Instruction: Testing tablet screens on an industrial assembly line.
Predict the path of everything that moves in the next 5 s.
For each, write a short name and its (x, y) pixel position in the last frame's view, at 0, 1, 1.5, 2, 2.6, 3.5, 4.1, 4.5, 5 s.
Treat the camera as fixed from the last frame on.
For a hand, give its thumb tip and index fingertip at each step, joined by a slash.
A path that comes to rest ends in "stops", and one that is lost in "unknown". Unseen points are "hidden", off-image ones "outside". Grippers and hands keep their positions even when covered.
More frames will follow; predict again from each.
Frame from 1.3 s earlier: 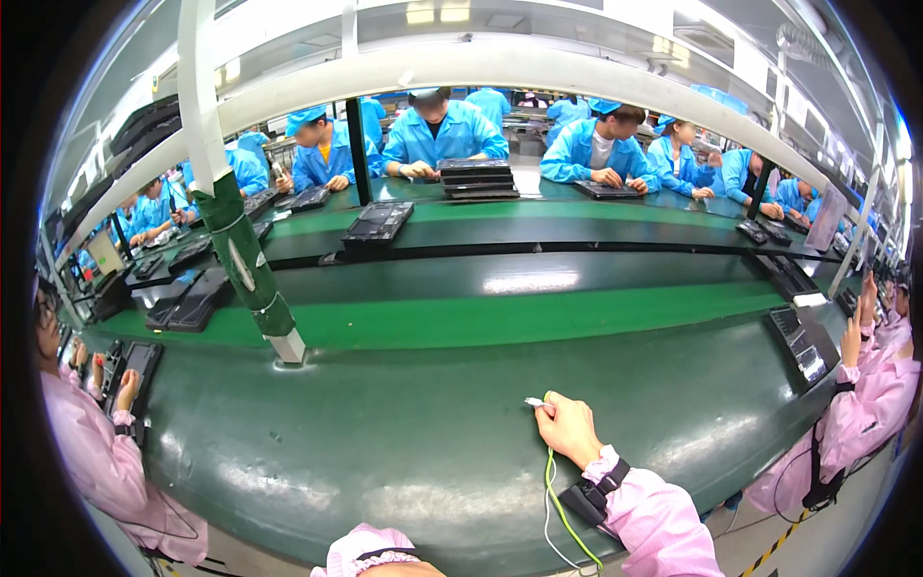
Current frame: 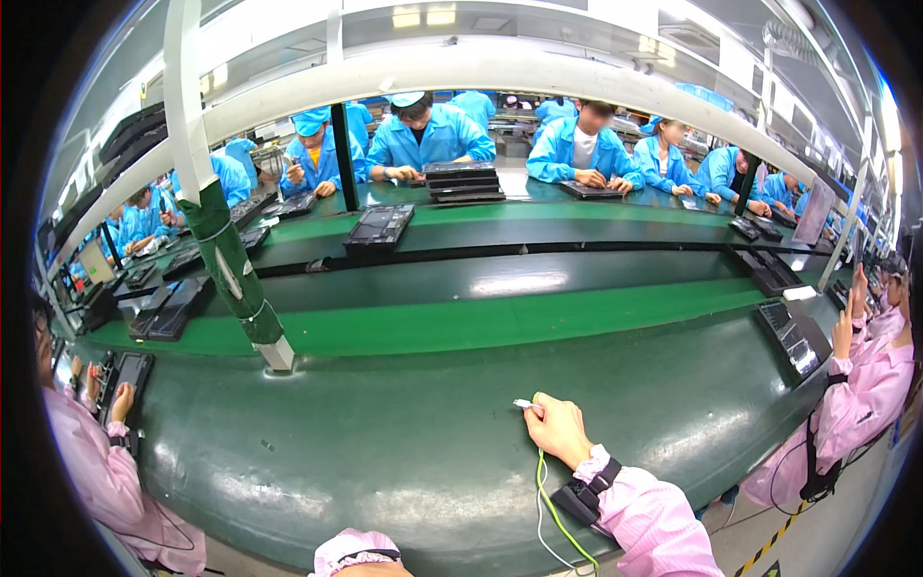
green USB cable: hidden (541, 458) (541, 458) (540, 458) (588, 426) (585, 483) (581, 522) outside (681, 472)
white earphone cable: hidden (523, 404) (523, 403) (522, 404) (579, 442) (698, 461) (566, 536) outside (690, 479)
black tablet with film: (790, 339) (790, 339) (790, 339) (790, 339) (790, 339) (671, 389) (577, 440) (436, 479) (416, 490)
black tablet with film: hidden hidden hidden (767, 340) (767, 340) (724, 347) (673, 400) (574, 459) (558, 469)
dark foam tray: (806, 335) (806, 335) (806, 335) (806, 335) (806, 335) (699, 364) (629, 417) (508, 469) (494, 478)

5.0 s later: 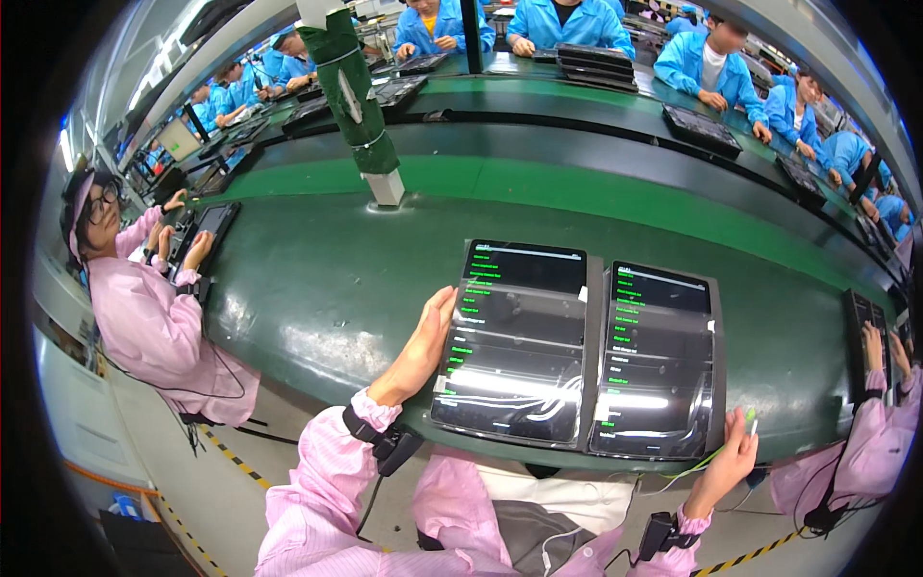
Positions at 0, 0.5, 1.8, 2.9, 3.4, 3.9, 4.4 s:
green USB cable: (750, 417) (743, 413) (723, 419) (497, 449) (497, 446) stops
white earphone cable: (754, 428) (740, 426) (725, 438) (490, 471) (493, 467) (495, 469) (500, 456)
left hand: (430, 307)/(456, 289) (439, 303)/(462, 288) (661, 484)/(617, 389) (496, 219)/(508, 228) (497, 223)/(509, 233) (496, 225)/(509, 233) (509, 247)/(504, 230)
right hand: (746, 424)/(737, 419) (733, 416)/(719, 438) (721, 428)/(707, 445) (493, 475)/(509, 491) (494, 469)/(507, 484) (497, 469)/(507, 483) (493, 464)/(502, 476)

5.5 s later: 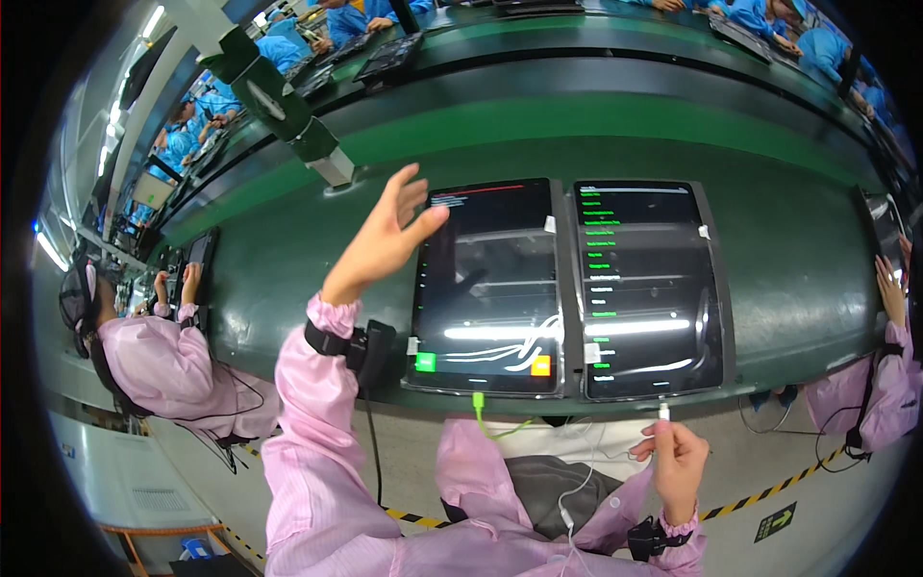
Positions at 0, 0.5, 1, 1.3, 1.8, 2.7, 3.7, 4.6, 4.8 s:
left hand: (440, 209)/(417, 166) (642, 212)/(599, 155) (652, 224)/(607, 169) (643, 244)/(608, 174) (618, 287)/(624, 178) (577, 416)/(600, 367) (584, 425)/(597, 389) (656, 420)/(609, 334) (645, 402)/(586, 323)
right hand: (663, 423)/(646, 433) (654, 411)/(637, 429) (653, 406)/(634, 422) (659, 402)/(639, 423) (640, 488)/(638, 470) (612, 482)/(609, 472) (614, 483)/(614, 474) (636, 479)/(632, 467) (682, 432)/(679, 425)

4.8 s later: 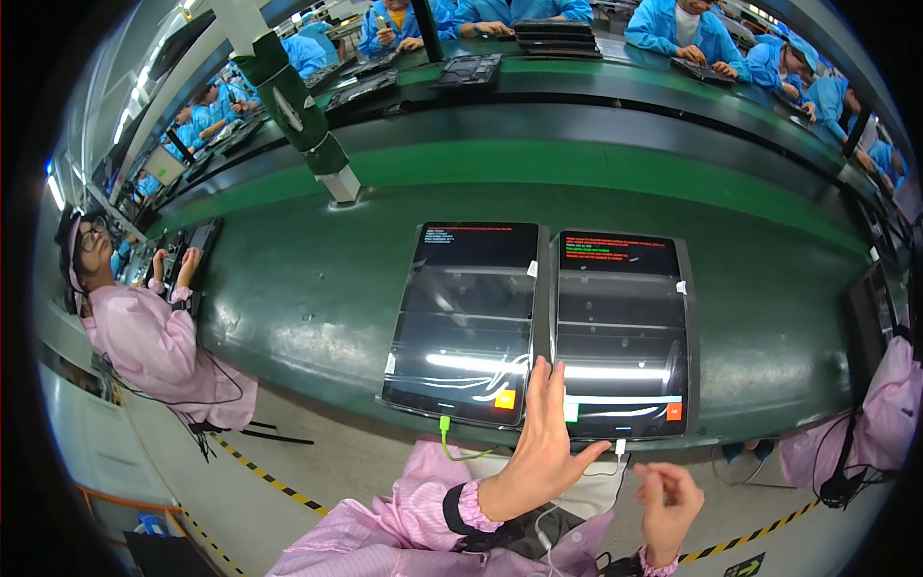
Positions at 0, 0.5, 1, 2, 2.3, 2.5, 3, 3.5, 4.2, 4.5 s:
white earphone cable: (620, 447) (606, 476) (621, 446) stops
left hand: (606, 444)/(555, 365) (601, 440)/(552, 367) (567, 274)/(532, 191) (610, 247)/(597, 222) (599, 242)/(589, 200) (552, 268)/(554, 206) (540, 441)/(560, 395) (550, 460)/(571, 421) (561, 406)/(580, 354) (558, 385)/(569, 324)
right hand: (640, 477)/(638, 469) (603, 487)/(589, 500) (614, 460)/(604, 472) (623, 447)/(606, 463) (633, 465)/(638, 455) (571, 547)/(557, 530) (574, 516)/(564, 512) (574, 516)/(565, 507) (633, 473)/(632, 467) (627, 449)/(624, 447)

